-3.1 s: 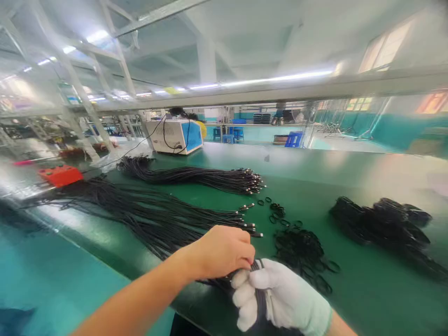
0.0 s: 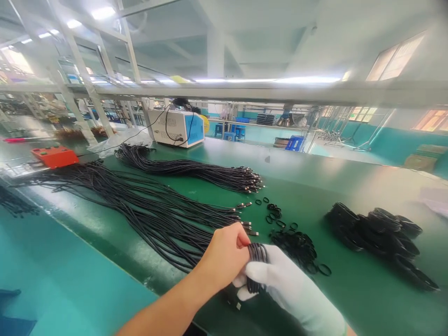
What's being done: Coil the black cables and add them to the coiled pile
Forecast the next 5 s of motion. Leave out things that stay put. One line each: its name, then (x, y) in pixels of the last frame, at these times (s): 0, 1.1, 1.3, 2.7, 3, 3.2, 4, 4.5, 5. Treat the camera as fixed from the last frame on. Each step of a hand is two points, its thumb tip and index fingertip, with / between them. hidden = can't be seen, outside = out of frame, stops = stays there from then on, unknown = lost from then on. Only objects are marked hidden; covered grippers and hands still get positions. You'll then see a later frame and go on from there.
black cable: (257, 264) (263, 269) (264, 265) (271, 254) (292, 261) (285, 252) (263, 254) (295, 256) (283, 251)
left hand: (251, 253)/(247, 252) (251, 253)/(258, 251) (252, 248)/(257, 247) (257, 246)/(259, 249) (265, 291)/(261, 286) (266, 302)/(261, 290) (254, 261)/(257, 266) (266, 245)/(265, 234) (269, 243)/(293, 232)
right hand: (248, 272)/(239, 271) (256, 267)/(245, 270) (256, 266)/(251, 269) unknown

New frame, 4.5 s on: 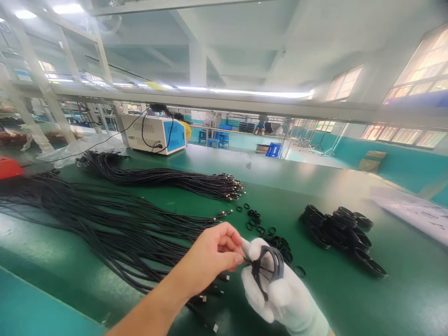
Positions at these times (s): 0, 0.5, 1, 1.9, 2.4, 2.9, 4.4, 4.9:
black cable: (267, 268) (257, 263) (243, 263) (235, 260) (234, 265) (235, 266) hidden hidden
left hand: (240, 260)/(240, 247) (244, 257)/(265, 242) (228, 248)/(247, 245) (238, 257)/(234, 266) (222, 250)/(239, 248) (228, 268)/(240, 243) (214, 286)/(223, 272) (170, 241)/(171, 233)
right hand: (276, 293)/(254, 260) (256, 288)/(239, 271) (252, 255)/(232, 260) (234, 267)/(225, 255) (233, 280)/(222, 259) (243, 260)/(222, 263) unknown

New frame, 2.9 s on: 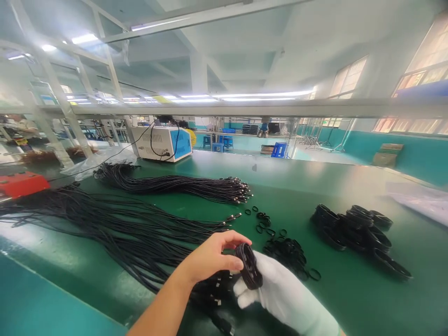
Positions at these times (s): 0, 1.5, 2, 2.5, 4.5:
black cable: hidden hidden (172, 251) (215, 241) (271, 266)
left hand: (242, 269)/(251, 245) (229, 286)/(236, 273) (184, 244)/(184, 236) (205, 231)/(213, 235) (238, 256)/(242, 267)

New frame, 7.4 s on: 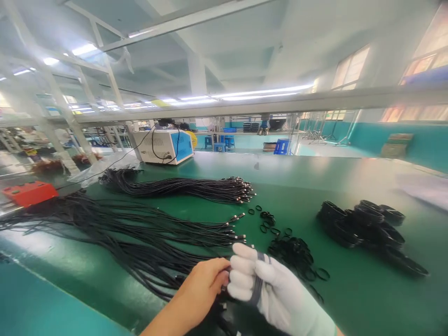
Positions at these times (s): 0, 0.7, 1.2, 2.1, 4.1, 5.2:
black cable: (258, 280) (253, 278) (245, 303) (247, 300) (246, 311) (254, 287)
left hand: (231, 274)/(239, 283) (241, 283)/(234, 294) (237, 266)/(237, 264) (236, 275)/(243, 280) (233, 294)/(257, 294) (248, 268)/(247, 265)
right hand: (261, 266)/(245, 252) (245, 271)/(235, 259) (239, 303)/(240, 297) (244, 297)/(229, 318) (256, 334)/(242, 308) (246, 295)/(236, 294)

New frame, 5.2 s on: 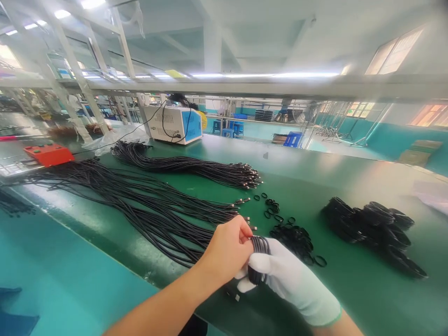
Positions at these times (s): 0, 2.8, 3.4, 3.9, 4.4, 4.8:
black cable: (258, 259) (263, 251) (296, 243) (286, 242) (266, 245) (261, 240)
left hand: (253, 243)/(252, 241) (270, 281)/(267, 248) (257, 248)/(260, 243) (263, 221)/(264, 214) (259, 230)/(270, 227) (258, 230)/(264, 220)
right hand: (252, 264)/(241, 263) (249, 258)/(249, 223) (305, 260)/(284, 236) (288, 258)/(263, 223) (272, 224)/(251, 247) (271, 221)/(245, 237)

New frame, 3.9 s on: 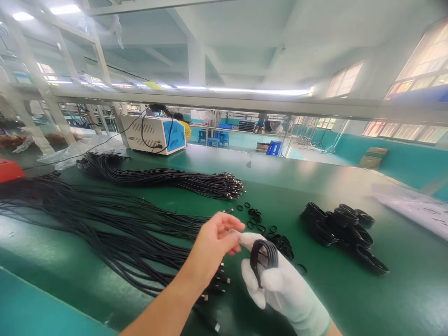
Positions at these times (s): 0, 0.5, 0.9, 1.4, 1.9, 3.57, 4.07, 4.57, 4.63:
black cable: (264, 259) (246, 263) (240, 259) (238, 255) (238, 260) hidden hidden hidden hidden
black cable: hidden hidden hidden hidden hidden hidden (140, 229) (200, 213) (206, 213)
left hand: (241, 238)/(242, 230) (239, 247)/(249, 243) (236, 249)/(243, 236) (241, 261)/(235, 261) (229, 251)/(233, 255) (183, 288)/(189, 280) (142, 234)/(150, 236) (178, 201)/(192, 194) (183, 199)/(194, 193)
right hand: (265, 279)/(242, 240) (251, 240)/(230, 268) (250, 237)/(225, 257) (234, 272)/(230, 252) (236, 269)/(227, 256) unknown

